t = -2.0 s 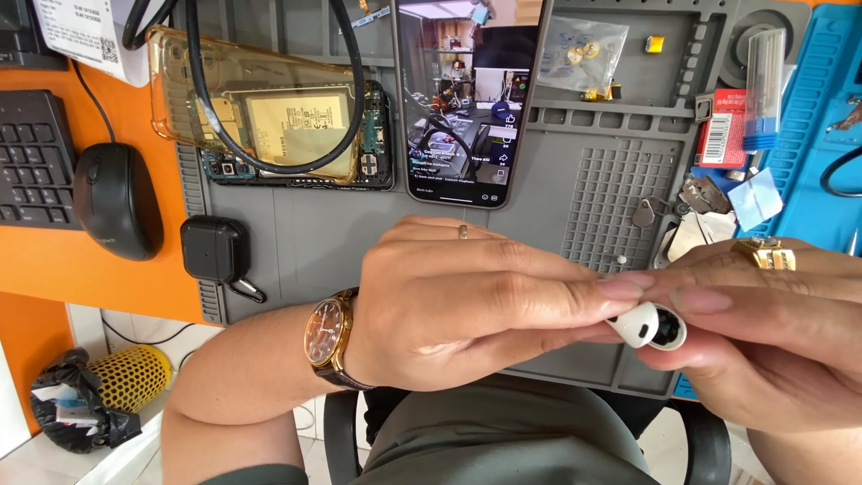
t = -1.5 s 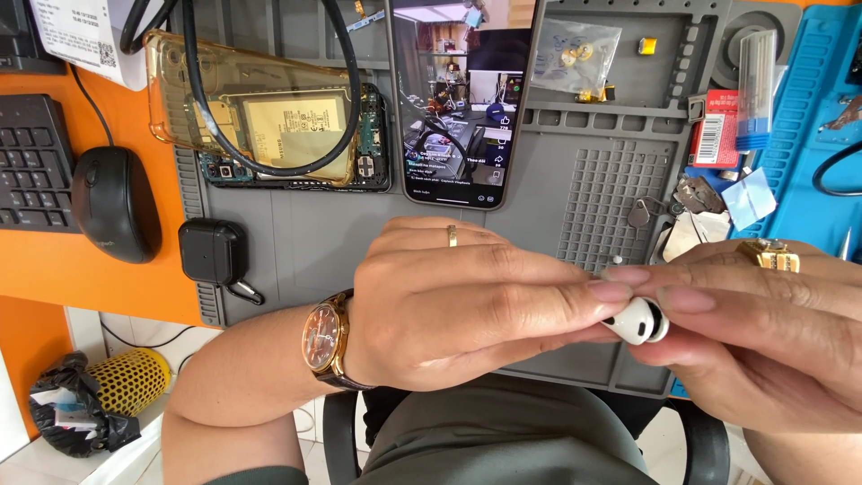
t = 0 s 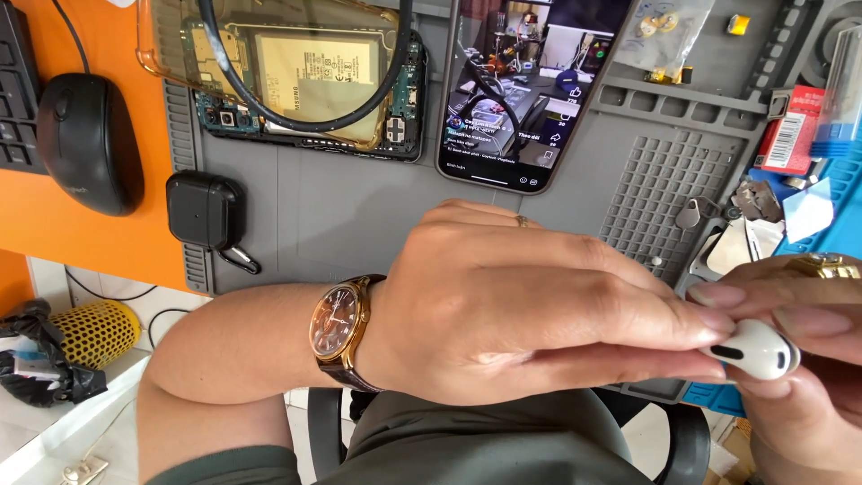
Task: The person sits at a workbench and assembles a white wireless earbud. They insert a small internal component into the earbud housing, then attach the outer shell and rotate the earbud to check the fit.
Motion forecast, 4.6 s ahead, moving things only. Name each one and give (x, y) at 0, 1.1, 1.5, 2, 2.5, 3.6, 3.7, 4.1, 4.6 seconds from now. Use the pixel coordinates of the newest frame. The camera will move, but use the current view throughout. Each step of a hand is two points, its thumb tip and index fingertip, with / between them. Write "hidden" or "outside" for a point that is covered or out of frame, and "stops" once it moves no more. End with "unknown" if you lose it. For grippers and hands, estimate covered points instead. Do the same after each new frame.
white wireless earbud: (754, 350) (732, 353) (747, 352) (731, 335) (711, 320) (708, 300) (705, 300) (727, 291) (716, 310)
left hand: (690, 369)/(704, 325) (687, 379)/(685, 349) (697, 378)/(734, 342) (659, 332)/(713, 323) (670, 336)/(694, 319) (686, 319)/(701, 293) (679, 310)/(705, 278) (697, 300)/(743, 246) (685, 319)/(689, 286)
right hand: (777, 370)/(769, 326) (734, 384)/(765, 342) (755, 379)/(761, 326) (730, 354)/(742, 291) (696, 330)/(725, 303) (682, 318)/(736, 298) (715, 318)/(741, 302) (785, 297)/(763, 239) (716, 300)/(741, 256)

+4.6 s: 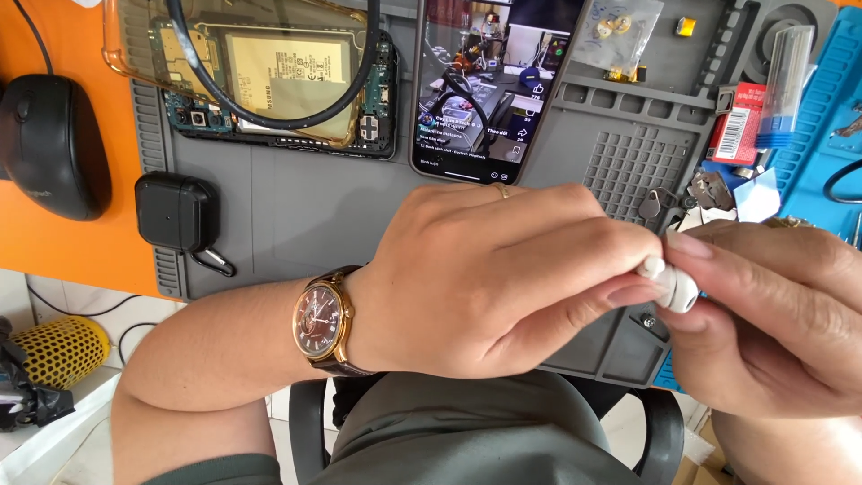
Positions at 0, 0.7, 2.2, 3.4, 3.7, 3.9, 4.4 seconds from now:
white wireless earbud: (672, 286) (690, 337) (660, 326) (638, 341) (648, 359) (651, 362) (671, 325)
left hand: (638, 286)/(643, 260) (624, 330)/(599, 301) (647, 309)/(661, 317) (639, 327)/(648, 297) (608, 329)/(644, 323) (645, 322)/(622, 318) (597, 275)/(618, 298)
right hand: (676, 280)/(695, 238) (683, 350)/(689, 330) (645, 305)/(629, 271) (590, 317)/(630, 295) (667, 359)/(625, 331) (684, 360)/(668, 332) (702, 332)/(640, 308)

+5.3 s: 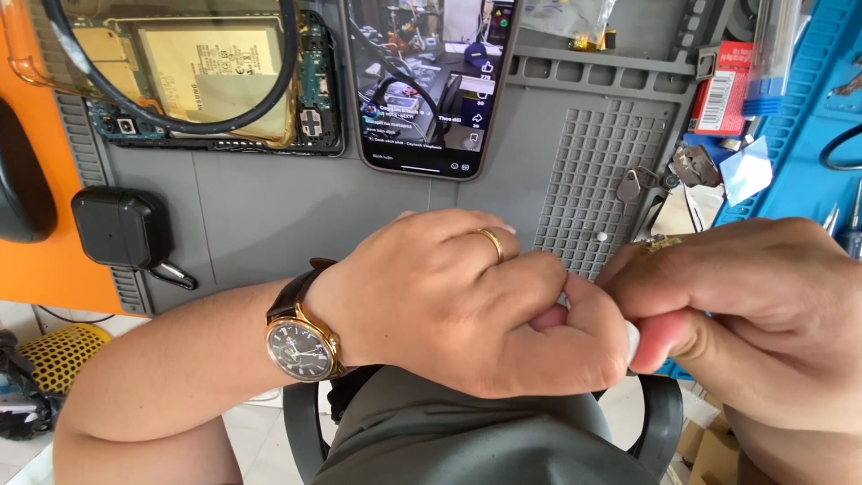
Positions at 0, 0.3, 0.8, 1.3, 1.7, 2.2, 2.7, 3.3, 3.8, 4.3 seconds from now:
white wireless earbud: (632, 341) (646, 377) (644, 302) (637, 330) (634, 373) (655, 408) (658, 354) (650, 361) (666, 312) (639, 301)
left hand: (581, 314)/(572, 315) (580, 340)/(573, 346) (577, 277)/(568, 273) (633, 307)/(608, 294) (639, 384)/(711, 278) (660, 386)/(697, 310) (651, 351)/(658, 257) (611, 368)/(630, 374) (614, 401)/(664, 286) (571, 320)/(553, 292)
right hand: (656, 322)/(615, 330) (673, 357)/(631, 374) (702, 313)/(631, 270) (661, 343)/(607, 297) (649, 359)/(605, 314) (668, 408)/(633, 355) (589, 349)/(665, 270) (659, 358)/(634, 297) (634, 316)/(677, 271) (641, 316)/(648, 267)

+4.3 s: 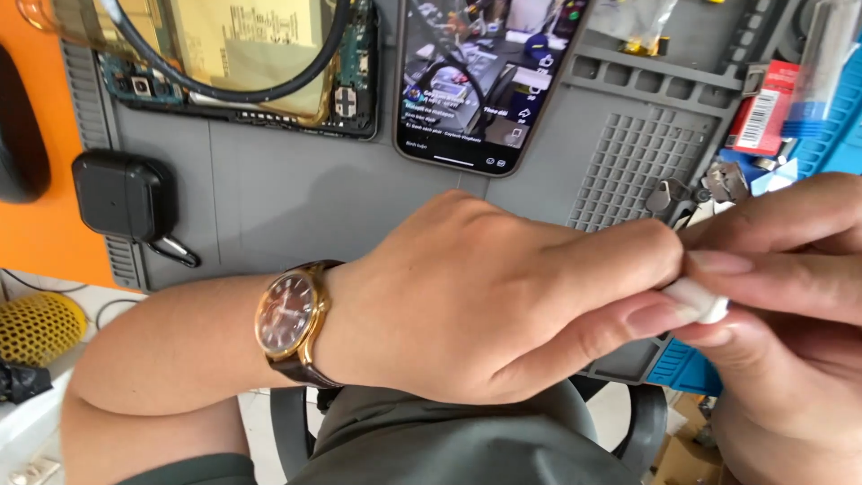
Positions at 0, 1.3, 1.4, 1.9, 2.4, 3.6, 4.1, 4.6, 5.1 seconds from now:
white wireless earbud: (698, 302) (733, 273) (717, 275) (738, 265) (695, 310) (683, 304) (672, 310) (712, 318) (730, 398)
left hand: (657, 314)/(621, 285) (550, 254)/(573, 290) (548, 277)/(570, 310) (560, 273)/(574, 321) (622, 287)/(611, 349) (638, 278)/(625, 328) (642, 287)/(588, 367) (664, 295)/(693, 352) (641, 321)/(676, 263)
right hand: (680, 318)/(691, 269) (572, 294)/(624, 256) (520, 272)/(569, 236) (711, 263)/(732, 235) unknown

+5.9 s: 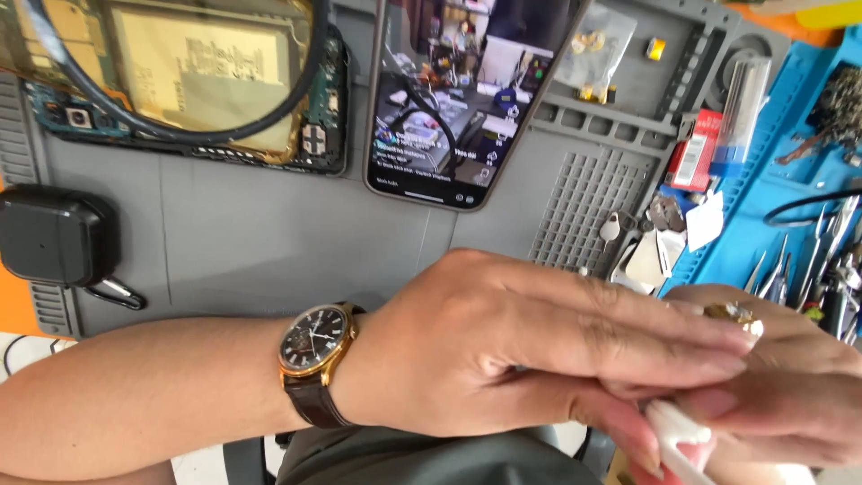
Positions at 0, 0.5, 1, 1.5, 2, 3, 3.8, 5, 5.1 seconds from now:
white wireless earbud: (676, 435) (654, 437) (660, 411) (636, 398) (614, 276) hidden hidden (445, 416) (449, 420)
left hand: (634, 372)/(681, 344) (635, 394)/(700, 373) (630, 404)/(694, 348) (633, 357)/(699, 342) (666, 376)/(587, 292) (363, 334)/(385, 354) (350, 344)/(378, 351) (406, 425)/(414, 374) (407, 420)/(421, 387)
right hand: (698, 458)/(646, 434) (675, 460)/(648, 430) (687, 441)/(679, 367) (640, 364)/(661, 330) (601, 309)/(613, 256) (479, 307)/(514, 345) (468, 310)/(492, 310) (457, 394)/(478, 368) (460, 397)/(481, 371)

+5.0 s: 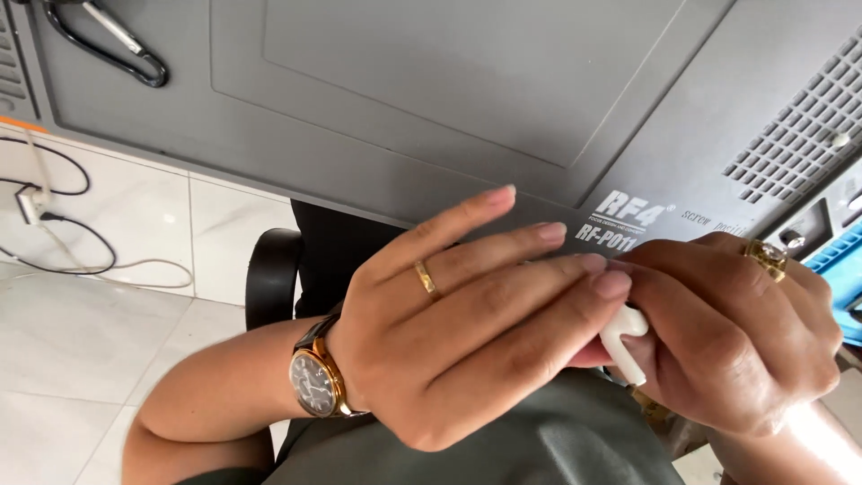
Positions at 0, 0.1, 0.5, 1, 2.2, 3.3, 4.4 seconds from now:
white wireless earbud: (624, 334) (635, 338) (639, 352) (616, 411) (607, 415) (632, 276) (586, 208)
left hand: (615, 344)/(615, 274) (615, 337)/(622, 294) (612, 352)/(624, 314) (594, 392)/(584, 392) (610, 400)/(636, 370) (598, 310)/(592, 252) (529, 259)/(593, 178)
right hand: (616, 306)/(634, 278) (620, 312)/(637, 283) (611, 347)/(610, 288) (593, 426)/(594, 377) (601, 374)/(644, 394) (624, 319)/(646, 309) (677, 283)/(678, 285)

